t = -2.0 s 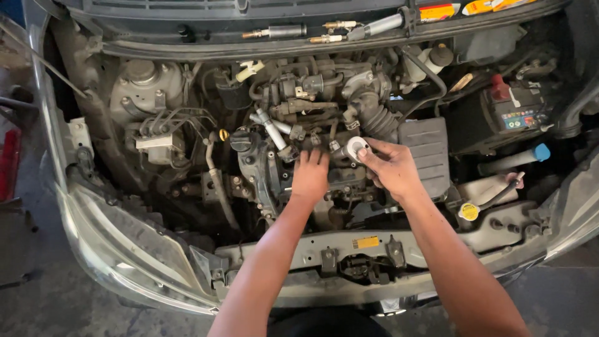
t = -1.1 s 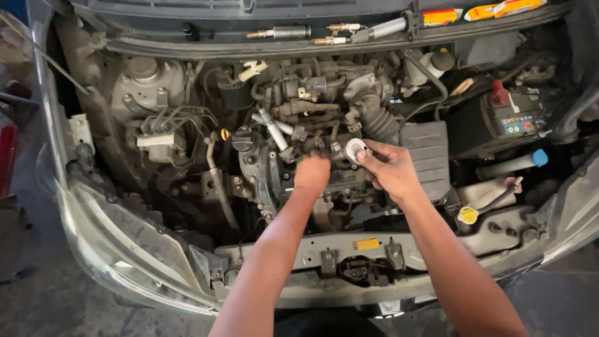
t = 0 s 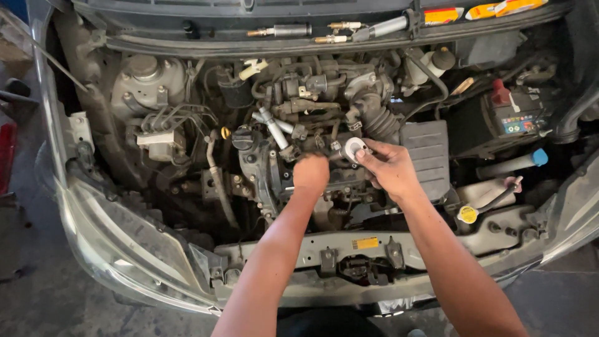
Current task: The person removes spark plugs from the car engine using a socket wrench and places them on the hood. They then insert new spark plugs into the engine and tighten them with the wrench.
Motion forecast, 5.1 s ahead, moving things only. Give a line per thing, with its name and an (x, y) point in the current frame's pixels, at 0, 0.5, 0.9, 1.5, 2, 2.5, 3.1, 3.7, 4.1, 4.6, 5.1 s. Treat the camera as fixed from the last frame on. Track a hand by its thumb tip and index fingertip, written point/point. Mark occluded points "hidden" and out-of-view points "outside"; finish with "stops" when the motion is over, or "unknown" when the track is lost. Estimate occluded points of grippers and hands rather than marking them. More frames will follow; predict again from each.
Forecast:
chrome ratchet wrench: (370, 159) (371, 159) (372, 168) (278, 251) (248, 256) (254, 252) (256, 252) (263, 250) stops
left hand: (320, 164)/(317, 164) (320, 166)/(313, 159) (317, 169)/(321, 155) (260, 215)/(269, 212) (230, 227)/(242, 222) (239, 223)/(250, 219) (243, 221)/(253, 218) (252, 219)/(261, 215) (254, 220)/(262, 215) (253, 218)/(261, 216) (258, 220)/(262, 216)
right hand: (357, 151)/(361, 142) (359, 152)/(363, 142) (359, 164)/(366, 151) (319, 168)/(318, 160) (315, 171)/(322, 174) (306, 168)/(321, 160) (311, 169)/(321, 159) (311, 164)/(322, 178) (312, 165)/(319, 170) (312, 164)/(319, 174) (309, 164)/(320, 170)

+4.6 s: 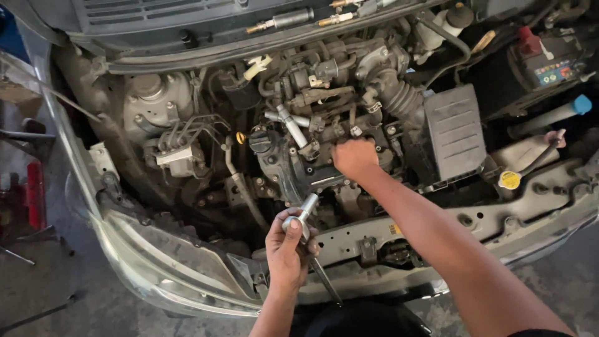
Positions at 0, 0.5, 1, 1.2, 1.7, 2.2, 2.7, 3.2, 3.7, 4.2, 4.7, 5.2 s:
chrome ratchet wrench: (308, 251) (308, 253) (308, 257) (308, 256) (314, 257) (359, 208) (381, 154) (391, 145) (369, 181) (384, 174) (387, 159) (393, 132)
left hand: (294, 220)/(300, 216) (299, 221)/(301, 215) (295, 223)/(299, 217) (293, 224)/(302, 216) (302, 224)/(306, 217) (324, 171)/(322, 164) (344, 163)/(337, 140) (347, 151)/(339, 141) (341, 154)/(338, 142) (346, 154)/(338, 145) (347, 154)/(341, 149) (351, 152)/(342, 143)
right hand: (337, 152)/(346, 162) (334, 153)/(346, 157) (329, 149)/(349, 157) (335, 154)/(350, 160) (336, 154)/(349, 151) (356, 205)/(350, 206) (381, 153)/(380, 151) (385, 142)/(381, 139) (357, 194)/(362, 189) (380, 189)/(380, 173) (383, 175)/(385, 154) (394, 137)/(378, 131)

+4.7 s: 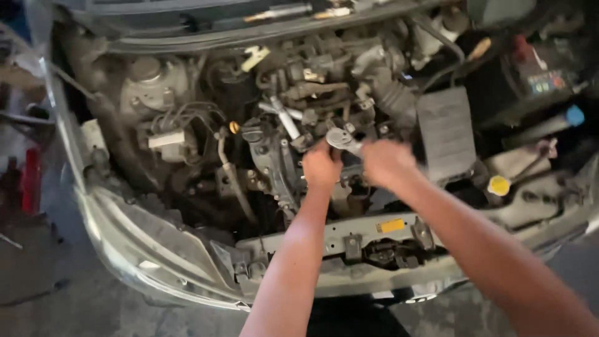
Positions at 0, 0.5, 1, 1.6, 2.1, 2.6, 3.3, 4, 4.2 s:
chrome ratchet wrench: (374, 157) (381, 130) (377, 122) (355, 180) (368, 164) (376, 146) (360, 149) (366, 151) (366, 152)
right hand: (368, 170)/(372, 151) (380, 133)/(365, 127) (371, 136)/(360, 120) (339, 188)/(350, 177) (356, 166)/(363, 165) (380, 163)/(378, 154) (345, 151)/(353, 153) (343, 142)/(346, 145) (343, 141)/(346, 146)

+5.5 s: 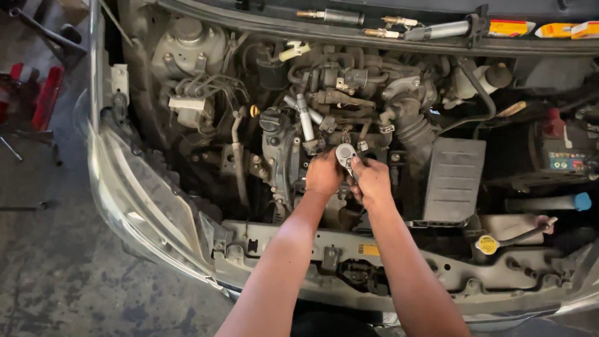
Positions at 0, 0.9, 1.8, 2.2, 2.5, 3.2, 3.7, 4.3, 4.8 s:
chrome ratchet wrench: (358, 182) (390, 185) (364, 170) (375, 155) (405, 168) (339, 155) (335, 157) (360, 149) (361, 150)
ignition coil with silver tube: (306, 124) (306, 124) (290, 116) (307, 101) (325, 111) (317, 106) (319, 105) (318, 106) (310, 106)
long spark plug socket: hidden (340, 155) (343, 154) (344, 153) (357, 160) (311, 150) (311, 150) (310, 151) hidden
left hand: (340, 166)/(337, 148) (319, 161)/(315, 141) (297, 149)/(297, 137) (295, 128)/(297, 118) (300, 114)/(309, 103) (309, 118)/(317, 97) (312, 113)/(317, 94) (312, 119)/(321, 94) (314, 161)/(304, 138)
right hand: (354, 159)/(351, 163) (376, 163)/(377, 166) (340, 155)/(346, 148) (365, 150)/(374, 146) (390, 154)/(397, 153) (322, 145)/(331, 140) (311, 150)/(326, 143) (345, 140)/(351, 137) (317, 156)/(324, 131)

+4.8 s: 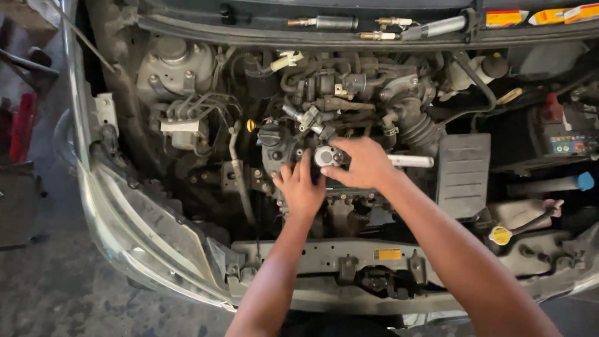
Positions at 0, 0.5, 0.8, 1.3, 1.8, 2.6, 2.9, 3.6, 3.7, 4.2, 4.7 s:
chrome ratchet wrench: (370, 159) (354, 176) (336, 199) (365, 160) (338, 194) (339, 200) (364, 173) (366, 166) (367, 157) (356, 188) (331, 205)
left hand: (320, 173)/(308, 151) (317, 175)/(307, 152) (319, 173)/(308, 148) (317, 171)/(308, 144) (316, 177)/(305, 139) (318, 171)/(301, 139) (317, 169)/(306, 146) (319, 166)/(311, 143) (317, 167)/(308, 138) (316, 168)/(311, 144) (315, 173)/(320, 136)
right hand: (325, 170)/(329, 143) (318, 174)/(327, 159) (312, 179)/(326, 161) (329, 177)/(322, 148) (317, 179)/(326, 154) (317, 182)/(328, 163) (335, 180)/(321, 148) (338, 176)/(323, 147) (341, 169)/(324, 148) (341, 190)/(338, 159) (318, 196)/(330, 192)

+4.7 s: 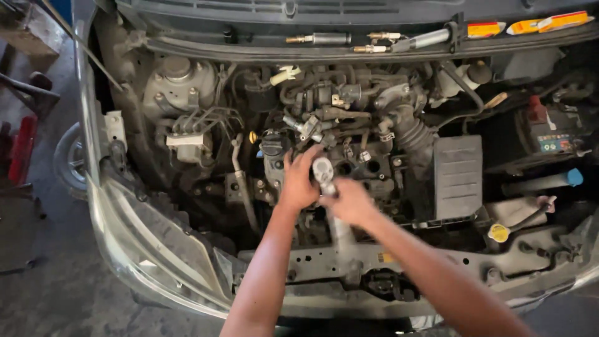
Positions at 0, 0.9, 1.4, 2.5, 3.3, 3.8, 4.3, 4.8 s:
chrome ratchet wrench: (334, 210) (343, 201) (340, 206) (367, 175) (334, 209) (341, 205) (359, 186) (365, 180)
right hand: (320, 201)/(333, 197) (330, 196)/(332, 191) (325, 200)/(332, 193) (351, 185)/(351, 182) (318, 204)/(329, 199) (326, 200)/(331, 191) (343, 197)/(345, 189) (353, 189)/(352, 178)

